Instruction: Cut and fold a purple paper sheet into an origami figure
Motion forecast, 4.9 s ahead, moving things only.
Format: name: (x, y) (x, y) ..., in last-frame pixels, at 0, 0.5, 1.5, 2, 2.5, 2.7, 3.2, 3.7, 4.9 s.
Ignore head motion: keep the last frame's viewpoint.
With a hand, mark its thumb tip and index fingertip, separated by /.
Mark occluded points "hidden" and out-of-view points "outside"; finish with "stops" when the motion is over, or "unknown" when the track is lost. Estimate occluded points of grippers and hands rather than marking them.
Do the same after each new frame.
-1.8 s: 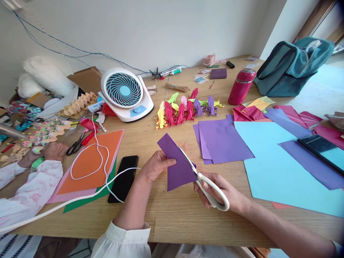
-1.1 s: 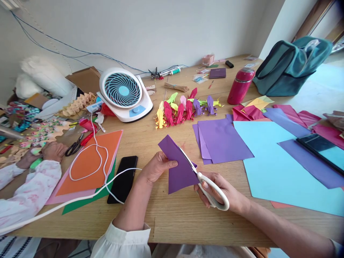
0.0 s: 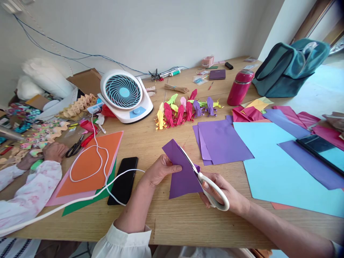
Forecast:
white-handled scissors: (204, 181) (204, 180) (205, 179) (206, 179) (205, 178) (205, 178) (207, 175) (221, 145) (221, 148)
purple paper folded into a triangle: (183, 173) (184, 175) (185, 178) (186, 179) (186, 179) (185, 181) (184, 177) (174, 157) (181, 164)
left hand: (184, 169)/(187, 163) (186, 171)/(188, 166) (188, 175)/(192, 169) (190, 177)/(194, 170) (191, 176)/(194, 169) (191, 177)/(194, 170) (189, 172)/(191, 168) (174, 149)/(172, 148) (184, 158)/(183, 147)
right hand: (202, 183)/(209, 202) (203, 182)/(208, 199) (203, 181)/(208, 198) (205, 180)/(208, 200) (203, 180)/(207, 199) (202, 179)/(205, 198) (205, 175)/(201, 186) (220, 156)/(223, 159) (200, 162)/(195, 153)

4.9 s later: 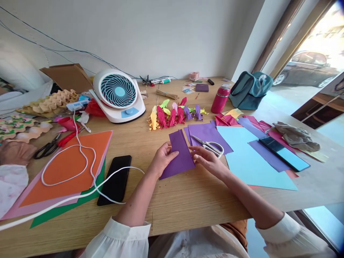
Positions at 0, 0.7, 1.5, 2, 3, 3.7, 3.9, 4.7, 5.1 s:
purple paper folded into a triangle: (177, 158) (189, 164) (178, 155) (174, 151) (174, 151) (175, 150) (170, 149) (170, 154) (173, 160)
purple paper strip: (187, 148) (202, 151) (241, 132) (215, 135) (217, 126) (234, 128) stops
left hand: (182, 151)/(179, 144) (188, 158)/(185, 161) (177, 149)/(174, 147) (171, 148)/(168, 139) (173, 147)/(170, 141) (173, 151)/(170, 141) (171, 151)/(169, 142) (162, 141)/(167, 138) (159, 141)/(159, 140)
right hand: (194, 155)/(189, 149) (206, 145)/(205, 146) (248, 134)/(256, 129) (238, 137)/(242, 131) (220, 133)/(220, 132) (203, 144)/(199, 136) (184, 159)/(181, 149) (194, 160)/(187, 152) (197, 159)/(187, 153)

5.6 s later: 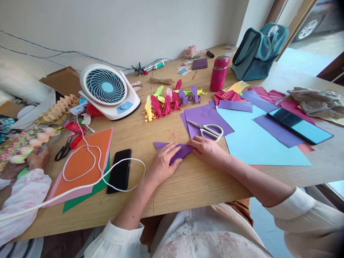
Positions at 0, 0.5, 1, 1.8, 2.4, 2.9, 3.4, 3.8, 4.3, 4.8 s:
purple paper folded into a triangle: (177, 151) (179, 156) (177, 158) (181, 161) (178, 161) (180, 159) (180, 159) (177, 154) (176, 152) (173, 152)
left hand: (180, 157)/(182, 147) (193, 169)/(189, 153) (187, 170)/(188, 159) (177, 157)/(179, 161) (173, 152)/(174, 156) (173, 152)/(174, 156) (174, 152)/(175, 156) (188, 157)/(191, 160) (192, 158)/(197, 158) (193, 158)/(200, 157)
right hand: (195, 148)/(188, 147) (200, 152)/(195, 154) (203, 153)/(202, 158) (198, 156)/(197, 157) (195, 154)/(198, 156) (205, 157)/(201, 158) (201, 153)/(200, 155) (201, 152)/(201, 156) (210, 151)/(209, 154) (208, 151)/(208, 153)

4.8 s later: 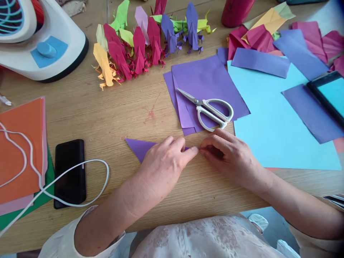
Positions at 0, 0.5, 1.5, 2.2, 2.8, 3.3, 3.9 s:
purple paper folded into a triangle: (150, 149) (151, 150) (173, 158) (164, 160) (161, 160) stops
right hand: (206, 148)/(205, 151) (209, 149)/(207, 151) (201, 150)/(201, 154) (198, 152)/(200, 155) (196, 150)/(197, 153) (196, 150)/(197, 153) (198, 155)/(192, 150)

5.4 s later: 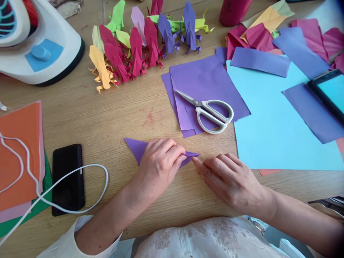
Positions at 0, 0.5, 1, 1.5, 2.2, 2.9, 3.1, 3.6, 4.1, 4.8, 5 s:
left hand: (184, 155)/(184, 158) (188, 152)/(183, 158) (189, 151)/(182, 158) (189, 151)/(183, 157) (191, 152)/(187, 157) (189, 151)/(186, 157) (190, 151)/(186, 156) (183, 149)/(180, 156) (182, 149)/(179, 156) stops
right hand: (208, 174)/(192, 162) (206, 174)/(193, 159) (204, 172)/(191, 158) (203, 170)/(196, 158) (205, 172)/(196, 158) (204, 170)/(196, 157) (205, 170)/(196, 156) (206, 167)/(197, 156) (206, 169)/(194, 157) stops

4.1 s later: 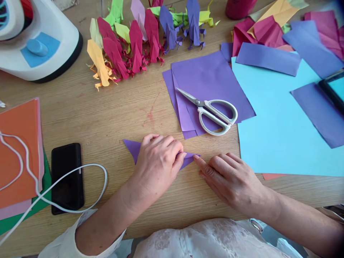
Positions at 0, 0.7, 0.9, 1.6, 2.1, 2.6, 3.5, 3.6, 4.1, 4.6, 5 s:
purple paper folded into a triangle: (164, 157) (164, 156) (165, 157) (171, 162) (171, 163) (168, 165) (162, 166) (161, 166) (162, 167) (161, 167) (157, 167)
left hand: (183, 151)/(180, 158) (183, 151)/(179, 157) (182, 151)/(177, 157) (173, 152)/(169, 155) (174, 152)/(169, 154) (175, 151)/(169, 153) (157, 147)/(155, 151) (156, 147)/(155, 151) (157, 146)/(154, 151) (158, 146)/(153, 149) (149, 147)/(149, 150)
right hand: (207, 172)/(195, 159) (206, 172)/(193, 157) (205, 171)/(193, 157) (205, 170)/(194, 156) (200, 172)/(193, 156) (188, 174)/(184, 156) (189, 171)/(180, 156) (190, 172)/(180, 157) (190, 172)/(180, 159) (185, 170)/(175, 153) (181, 168)/(171, 158)

